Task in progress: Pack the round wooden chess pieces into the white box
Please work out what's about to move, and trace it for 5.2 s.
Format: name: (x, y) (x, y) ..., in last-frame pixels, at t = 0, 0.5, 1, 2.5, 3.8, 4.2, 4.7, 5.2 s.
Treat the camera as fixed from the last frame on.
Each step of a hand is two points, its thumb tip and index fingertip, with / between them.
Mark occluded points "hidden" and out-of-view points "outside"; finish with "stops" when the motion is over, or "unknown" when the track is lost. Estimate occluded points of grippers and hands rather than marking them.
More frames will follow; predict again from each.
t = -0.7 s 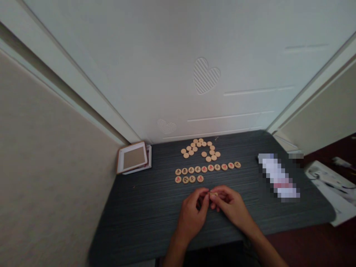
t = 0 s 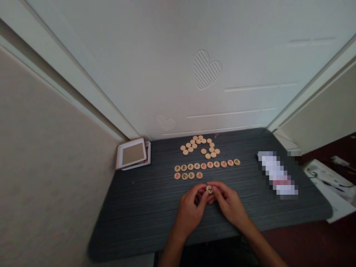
round wooden chess piece: (209, 190) (209, 188) (208, 186) (209, 176) (205, 174) stops
round wooden chess piece: (217, 151) (217, 151) (217, 151) (217, 151) (217, 151) (217, 152) (222, 157) (207, 184)
left hand: (207, 194)/(209, 188) (206, 193)/(208, 187) (207, 193)/(207, 185) (202, 192)/(205, 181) (203, 192)/(205, 182) (204, 196)/(208, 188) (205, 195)/(210, 191) (204, 193)/(206, 187)
right hand: (212, 190)/(206, 186) (208, 194)/(205, 185) (209, 191)/(207, 185) (212, 181)/(207, 177) (221, 182)/(212, 181) (219, 154)/(217, 152) (222, 160)/(218, 155) (209, 188)/(207, 184)

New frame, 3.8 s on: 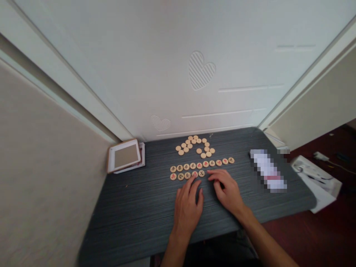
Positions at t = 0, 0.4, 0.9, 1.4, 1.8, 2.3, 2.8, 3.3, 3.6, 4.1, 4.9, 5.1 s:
round wooden chess piece: (212, 151) (213, 151) (218, 155) (204, 183) (204, 183) (201, 183) (201, 184) (211, 174) stops
left hand: (200, 191)/(202, 182) (201, 195)/(205, 187) (202, 194)/(206, 190) (201, 192)/(203, 186) (201, 191)/(203, 185) (200, 191)/(200, 182) (197, 190)/(199, 184) (199, 190)/(200, 183) (199, 191)/(201, 184) (199, 191)/(202, 186) stops
right hand: (217, 180)/(209, 180) (215, 153)/(213, 151) (218, 158)/(214, 155) (205, 187)/(204, 183) (207, 183)/(202, 181) (204, 189)/(202, 184) (204, 192)/(201, 190) (213, 180)/(209, 178) (213, 180)/(207, 176) (216, 179)/(210, 173) (218, 180)/(212, 172) (218, 160)/(213, 155)

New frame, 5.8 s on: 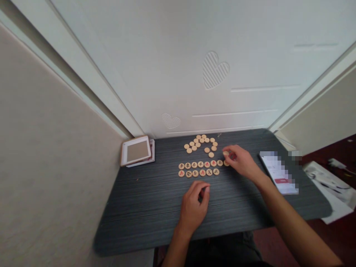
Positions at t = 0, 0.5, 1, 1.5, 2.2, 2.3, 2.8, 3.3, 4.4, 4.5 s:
round wooden chess piece: (226, 154) (219, 183) (213, 185) (213, 183) (217, 181) (223, 175) (222, 171) stops
left hand: (208, 190)/(211, 187) (209, 189)/(213, 187) (209, 189)/(212, 188) (210, 190)/(212, 184) (210, 191)/(212, 184) (210, 190)/(211, 184) (209, 190)/(212, 185) (209, 189)/(212, 185) (188, 155)/(187, 152) (187, 155)/(186, 152)
right hand: (226, 158)/(222, 156) (220, 186)/(216, 182) (215, 188)/(211, 186) (217, 187)/(213, 178) (220, 182)/(216, 178) (224, 176)/(221, 173) (223, 170)/(225, 170) (230, 182)/(226, 181) stops

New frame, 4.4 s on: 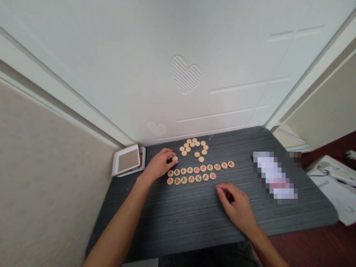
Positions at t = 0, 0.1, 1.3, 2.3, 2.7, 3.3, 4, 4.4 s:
round wooden chess piece: (175, 159) (174, 158) (208, 195) (205, 190) (208, 187) (208, 192) (221, 175) (220, 175)
left hand: (178, 161)/(177, 157) (177, 161)/(177, 158) (209, 201)/(212, 192) (201, 190)/(205, 184) (207, 195)/(208, 184) (205, 194)/(211, 188) stops
right hand: (220, 191)/(216, 190) (220, 190)/(216, 190) (221, 189)/(217, 188) (206, 195)/(202, 185) (210, 191)/(206, 190) (209, 192)/(206, 190) (221, 175)/(222, 175) (225, 178)/(222, 175)

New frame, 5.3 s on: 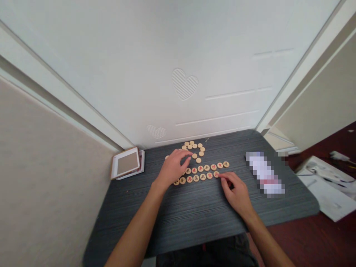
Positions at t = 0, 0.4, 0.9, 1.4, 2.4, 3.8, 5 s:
round wooden chess piece: hidden hidden (188, 154) (203, 179) (208, 191) (227, 174) (223, 173)
left hand: (187, 158)/(191, 154) (187, 156)/(190, 154) (190, 157)/(191, 155) (202, 182)/(205, 177) (206, 191)/(207, 187) (208, 193)/(210, 192) (201, 167)/(203, 165)
right hand: (223, 179)/(218, 177) (224, 180)/(218, 178) (224, 180)/(218, 178) (224, 181)/(217, 179) (210, 196)/(206, 189) (227, 175)/(224, 174) (229, 175)/(227, 174)

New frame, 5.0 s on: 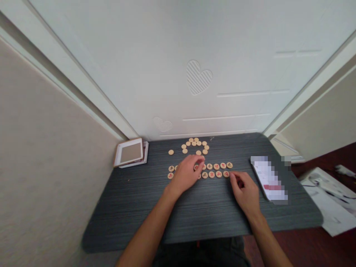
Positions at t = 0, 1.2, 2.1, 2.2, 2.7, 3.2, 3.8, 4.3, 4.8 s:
round wooden chess piece: (199, 153) (206, 190) (208, 189) (209, 189) (231, 175) stops
round wooden chess piece: (171, 152) (171, 152) (171, 152) (171, 152) (171, 152) (171, 152) (171, 152) (170, 152) (177, 158)
left hand: (204, 165)/(207, 163) (206, 192)/(210, 188) (205, 190)/(208, 183) (206, 190)/(207, 185) (207, 194)/(209, 190) (208, 195)/(211, 194) (209, 195)/(211, 195) (176, 153)/(173, 147) (179, 161)/(181, 158)
right hand: (232, 176)/(230, 175) (209, 194)/(207, 186) (209, 196)/(205, 187) (209, 196)/(206, 188) (230, 182)/(229, 172) (234, 181)/(233, 174) (231, 185)/(226, 177) (227, 194)/(221, 188) (221, 199)/(215, 194)

